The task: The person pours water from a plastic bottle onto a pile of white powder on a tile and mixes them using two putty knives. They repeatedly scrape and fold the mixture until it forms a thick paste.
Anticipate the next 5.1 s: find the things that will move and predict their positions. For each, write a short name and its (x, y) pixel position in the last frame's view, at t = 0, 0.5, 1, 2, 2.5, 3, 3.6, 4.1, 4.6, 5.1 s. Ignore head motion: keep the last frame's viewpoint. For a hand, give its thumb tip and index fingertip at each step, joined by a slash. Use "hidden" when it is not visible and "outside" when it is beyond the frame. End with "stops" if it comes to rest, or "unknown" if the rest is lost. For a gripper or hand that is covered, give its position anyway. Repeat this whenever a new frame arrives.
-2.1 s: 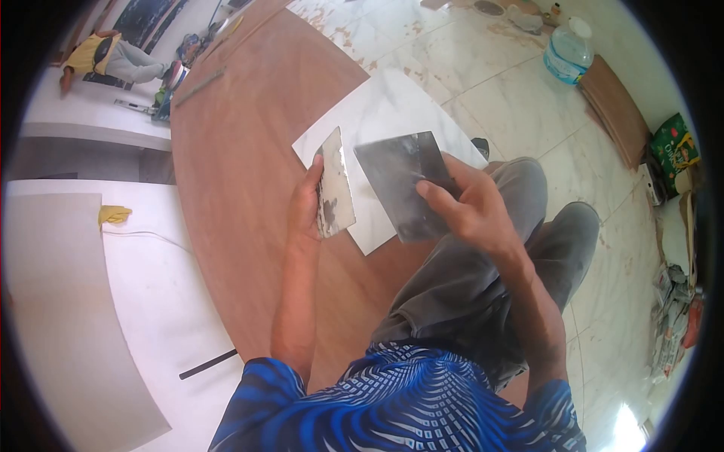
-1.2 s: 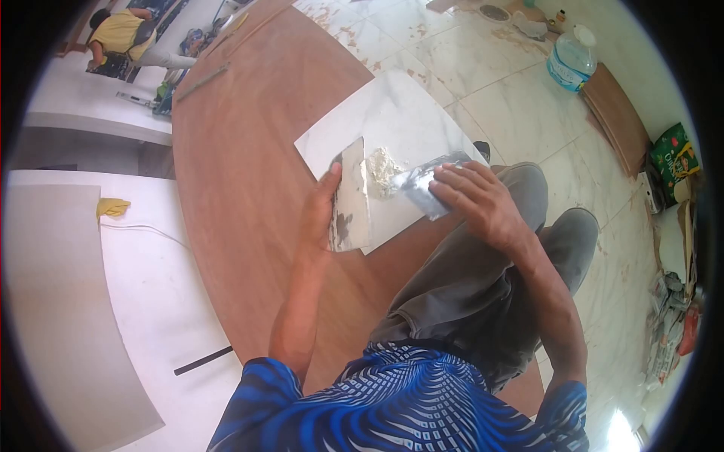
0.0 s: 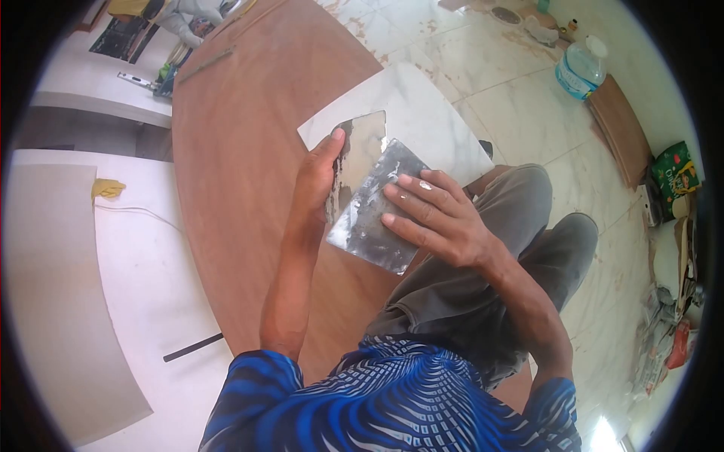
stained metal putty knife: (358, 156) (353, 174) (377, 187) (363, 139) (347, 166) (340, 156) (325, 147) (328, 150) (324, 152) (324, 176)
dark metal putty knife: (380, 208) (456, 143) (419, 162) (369, 227) (437, 148) (379, 141) (386, 140) (373, 157) (412, 150) (413, 126)
left hand: (339, 132)/(363, 136) (330, 137)/(351, 139) (357, 149)/(381, 148) (348, 134)/(392, 137) (312, 131)/(330, 133) (313, 118)/(322, 128) (301, 115)/(309, 122) (306, 117)/(314, 123) (301, 123)/(306, 131) (312, 154)/(313, 163)
right hand: (418, 226)/(394, 213) (477, 148)/(461, 152) (439, 151)/(428, 169) (409, 238)/(387, 218) (466, 170)/(451, 147) (427, 157)/(398, 142) (421, 150)/(406, 141) (412, 167)/(386, 157) (428, 151)/(425, 147) (429, 132)/(425, 128)

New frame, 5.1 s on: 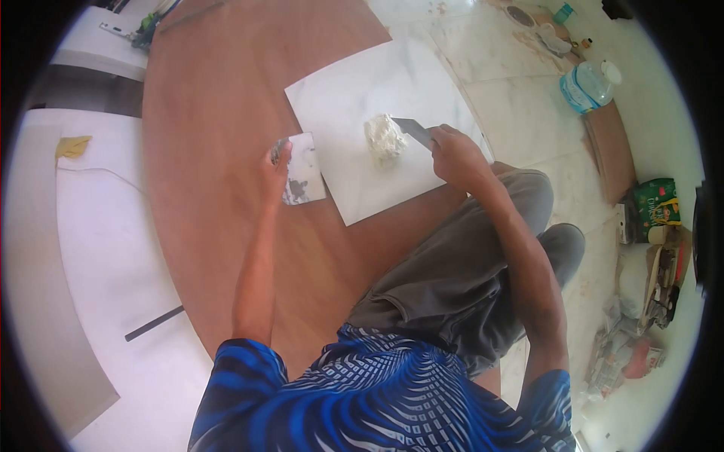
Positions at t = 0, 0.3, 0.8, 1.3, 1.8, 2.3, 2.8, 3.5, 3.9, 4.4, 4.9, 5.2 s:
stained metal putty knife: (301, 168) (300, 174) (299, 178) (301, 186) stops
dark metal putty knife: (416, 132) (382, 158) (419, 115) (400, 112) (395, 154) (386, 141) (433, 165) (378, 157) (381, 157) (416, 206) (369, 183) (388, 153)
lump of white paste: (385, 138) (380, 131) (378, 138) (386, 139) (380, 141) (380, 158) (382, 155) (375, 153) (378, 159) (379, 160) (376, 153) (372, 145)
left hand: (289, 143)/(289, 151) (286, 151)/(289, 161) (282, 155)/(285, 165) (282, 161)/(284, 169) (283, 160)/(284, 169) (283, 160)/(283, 169) (282, 160)/(282, 169) (280, 161)/(280, 169) stops
right hand: (434, 144)/(429, 137) (402, 172)/(397, 160) (428, 109)/(428, 110) (403, 100)/(405, 101) (406, 167)/(400, 159) (417, 155)/(402, 152) (450, 172)/(442, 168) (395, 177)/(396, 171) (407, 171)/(404, 167) (425, 206)/(427, 200) (379, 180)/(378, 184) (386, 149)/(393, 149)

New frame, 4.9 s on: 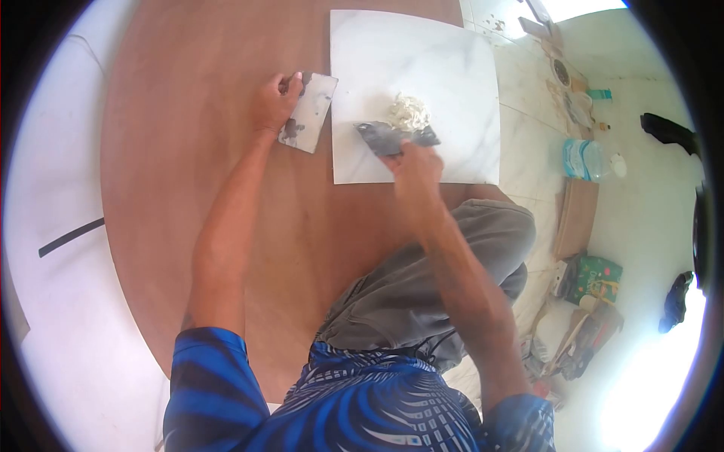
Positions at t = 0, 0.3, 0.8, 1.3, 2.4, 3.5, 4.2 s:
dark metal putty knife: (393, 137) (429, 119) (408, 117) (412, 118) (421, 138) (424, 125) (431, 111)
right hand: (406, 137)/(400, 142) (431, 114)/(433, 117) (427, 137)/(423, 130) (434, 148)/(422, 126) (435, 166)/(428, 142) (439, 155)/(433, 139) (446, 137)/(443, 133)

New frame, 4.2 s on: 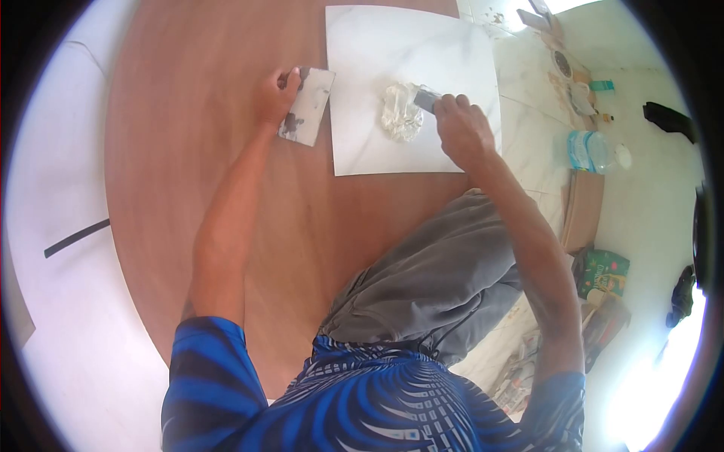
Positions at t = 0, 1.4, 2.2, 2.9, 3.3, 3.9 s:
dark metal putty knife: (428, 101) (414, 101) (406, 104) (475, 128) (444, 112) (410, 109)
right hand: (443, 125)/(439, 121) (445, 122)/(429, 112) (433, 129)/(421, 121) (487, 123)/(480, 123) (453, 108)/(452, 107) (432, 130)/(427, 124)

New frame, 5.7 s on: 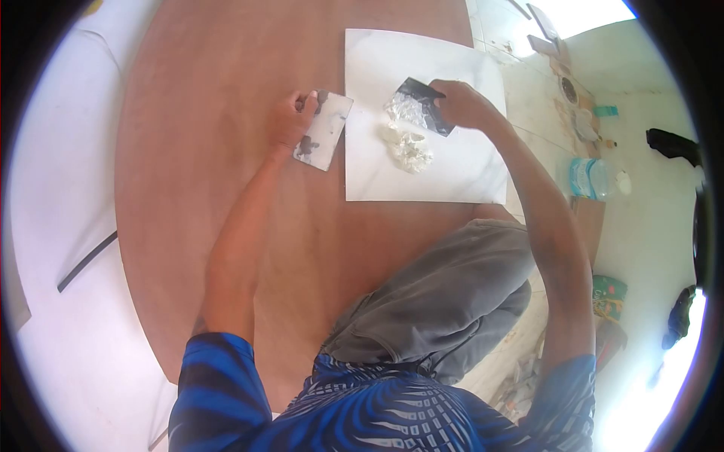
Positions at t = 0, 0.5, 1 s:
dark metal putty knife: (421, 107) (391, 117) (416, 153)
right hand: (438, 104)/(431, 96) (402, 102)/(395, 101) (447, 163)/(435, 158)

